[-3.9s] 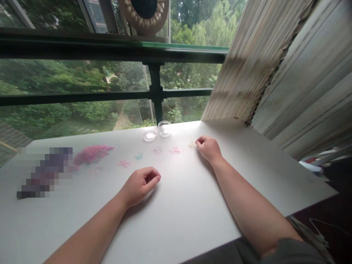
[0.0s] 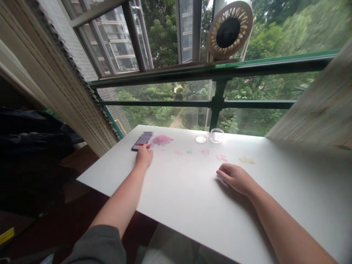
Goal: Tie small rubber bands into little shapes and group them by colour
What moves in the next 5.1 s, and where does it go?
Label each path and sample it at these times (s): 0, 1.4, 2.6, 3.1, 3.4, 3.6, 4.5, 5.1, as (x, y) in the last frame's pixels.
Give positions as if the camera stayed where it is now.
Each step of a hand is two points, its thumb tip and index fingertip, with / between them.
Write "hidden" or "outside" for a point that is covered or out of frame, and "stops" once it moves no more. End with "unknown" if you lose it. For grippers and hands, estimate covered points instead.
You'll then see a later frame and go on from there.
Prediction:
pink rubber band: hidden (153, 145) (162, 146) (202, 164) (204, 168) (204, 168) (205, 171) (205, 171)
left hand: (151, 150)/(150, 145) (153, 145)/(153, 147) (161, 147)/(160, 146) (200, 164)/(202, 164) (203, 167)/(204, 167) (201, 166)/(202, 166) (205, 173)/(202, 171) (204, 172)/(203, 172)
right hand: (218, 172)/(221, 177) (217, 172)/(220, 176) (217, 173)/(220, 177) (209, 174)/(209, 172) (205, 172)/(207, 172) (207, 173)/(207, 172) (207, 173)/(207, 174) (207, 174)/(207, 175)

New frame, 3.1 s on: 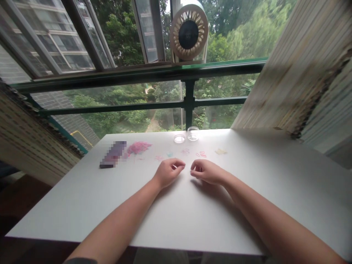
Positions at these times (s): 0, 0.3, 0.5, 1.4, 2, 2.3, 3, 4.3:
pink rubber band: (185, 166) (188, 170) stops
left hand: (183, 167)/(185, 166) (187, 169)/(187, 169) (185, 168)/(185, 169) (190, 175)/(187, 173) (188, 174)/(187, 175) (188, 174)/(187, 176) (187, 174)/(188, 170) (188, 174)/(190, 173)

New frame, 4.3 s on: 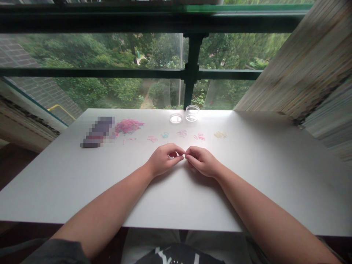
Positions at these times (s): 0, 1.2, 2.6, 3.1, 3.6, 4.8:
pink rubber band: (184, 155) (184, 155) (183, 158) (160, 135) (163, 131) (156, 139)
left hand: (183, 158)/(186, 156) (181, 156)/(182, 155) (182, 158)/(181, 159) (159, 135)/(159, 135) (163, 131)/(164, 132) (154, 140)/(156, 141)

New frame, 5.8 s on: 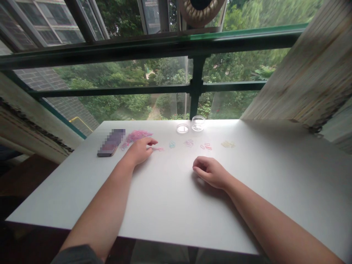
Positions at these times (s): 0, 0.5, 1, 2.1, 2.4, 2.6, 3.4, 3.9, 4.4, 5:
light purple rubber band: (142, 149) (142, 149) (141, 149) (179, 156) (183, 158) (184, 159) (198, 156) (194, 162) stops
left hand: (150, 148)/(157, 144) (135, 150)/(138, 143) (142, 149)/(141, 149) (177, 158)/(179, 159) (179, 160)/(179, 161) (181, 161)/(181, 162) (196, 158)/(198, 157) (192, 165)/(193, 164) stops
right hand: (196, 169)/(197, 172) (196, 169)/(197, 172) (195, 169)/(197, 172) (195, 170)/(196, 172) (195, 171)/(195, 173) (194, 171)/(192, 168) (198, 158)/(199, 160) (196, 162)/(198, 165) stops

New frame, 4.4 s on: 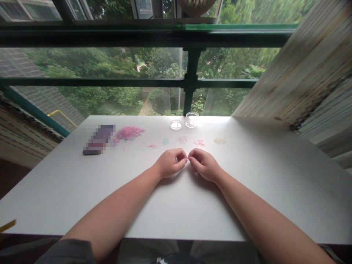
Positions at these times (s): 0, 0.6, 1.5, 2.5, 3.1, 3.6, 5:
light purple rubber band: (188, 158) (187, 158) (187, 159) (187, 159) (184, 151) (183, 137) hidden
left hand: (187, 161)/(186, 162) (186, 159)/(185, 159) (187, 160)/(186, 160) (186, 159)/(186, 159) (183, 152)/(183, 152) (181, 137)/(182, 138) (120, 143)/(119, 138)

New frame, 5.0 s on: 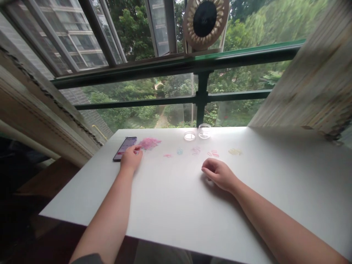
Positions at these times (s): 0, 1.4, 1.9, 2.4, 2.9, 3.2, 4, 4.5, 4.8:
pinkish-purple rubber band: (141, 150) (166, 158) (203, 165) (202, 168) stops
left hand: (141, 152)/(141, 148) (164, 157)/(163, 158) (201, 166)/(201, 166) (200, 169)/(198, 167) (200, 170)/(199, 170) stops

